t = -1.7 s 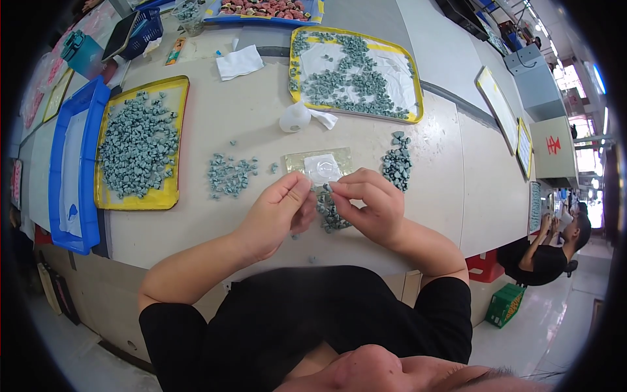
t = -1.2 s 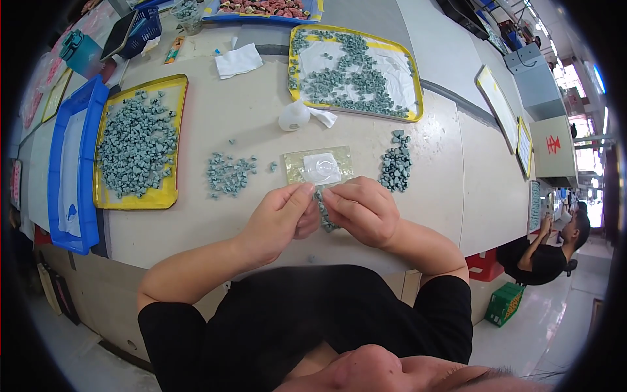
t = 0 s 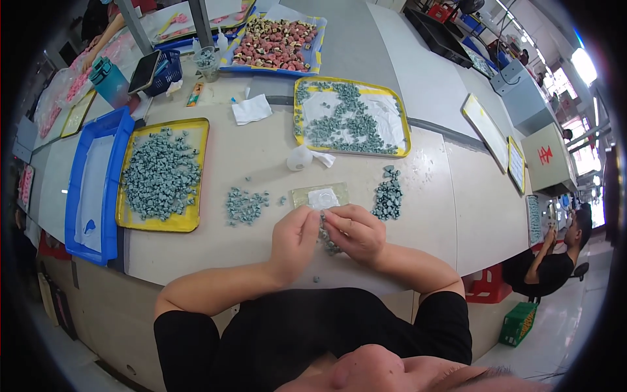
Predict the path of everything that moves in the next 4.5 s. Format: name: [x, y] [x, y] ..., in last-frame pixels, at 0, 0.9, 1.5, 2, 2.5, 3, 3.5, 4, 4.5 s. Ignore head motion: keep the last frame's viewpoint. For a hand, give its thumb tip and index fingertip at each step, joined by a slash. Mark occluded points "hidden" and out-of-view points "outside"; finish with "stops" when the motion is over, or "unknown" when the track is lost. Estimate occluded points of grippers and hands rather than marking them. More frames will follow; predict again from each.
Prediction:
handful of small gray-green pieces: [245, 206] [245, 206] [245, 206] [245, 206] [245, 206] [245, 206] [278, 199] [275, 182] [273, 165]
left hand: [315, 214]/[314, 226] [347, 236]/[331, 239] [330, 327]/[324, 310] [372, 272]/[391, 264] [357, 229]/[367, 215] [308, 236]/[312, 205] [308, 200]/[305, 179] [305, 180]/[310, 168] [301, 170]/[303, 162]
right hand: [325, 225]/[325, 217] [382, 196]/[379, 190] [396, 249]/[390, 214] [379, 221]/[377, 185] [376, 209]/[372, 174] [371, 214]/[368, 179] [363, 216]/[359, 181] [362, 211]/[359, 178] [363, 207]/[359, 173]

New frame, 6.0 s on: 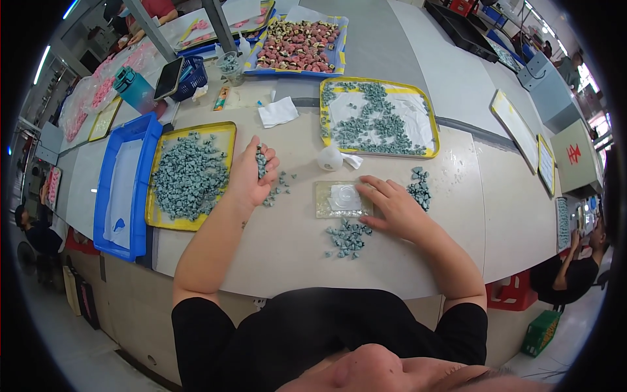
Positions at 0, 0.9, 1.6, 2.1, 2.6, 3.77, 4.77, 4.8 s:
handful of small gray-green pieces: [261, 164] hidden hidden hidden [332, 167] hidden [345, 183] [344, 181]
left hand: [258, 136]/[263, 150] [264, 145]/[266, 133] [262, 160]/[271, 143] [312, 163]/[314, 173] [329, 155]/[333, 159] [308, 178]/[302, 183] [348, 175]/[346, 187] [347, 172]/[346, 185]

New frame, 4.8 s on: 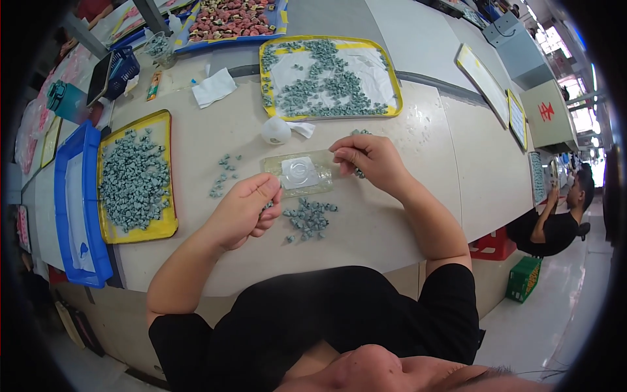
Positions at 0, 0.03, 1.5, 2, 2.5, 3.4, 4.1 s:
handful of small gray-green pieces: [267, 206] [266, 204] [225, 211] [229, 212] [224, 213] [218, 218] [213, 221]
small dark teal figurine piece: hidden hidden [255, 175] [257, 179] [249, 180] [242, 183] [237, 185]
left hand: [275, 182]/[275, 201] [273, 178]/[274, 199] [230, 186]/[235, 199] [233, 190]/[237, 205] [229, 191]/[231, 205] [221, 195]/[226, 208] [216, 197]/[220, 211]
right hand: [339, 149]/[334, 150] [336, 151]/[331, 151] [277, 186]/[259, 176] [276, 179]/[265, 173] [271, 190]/[252, 175] [266, 196]/[245, 179] [259, 196]/[240, 182]

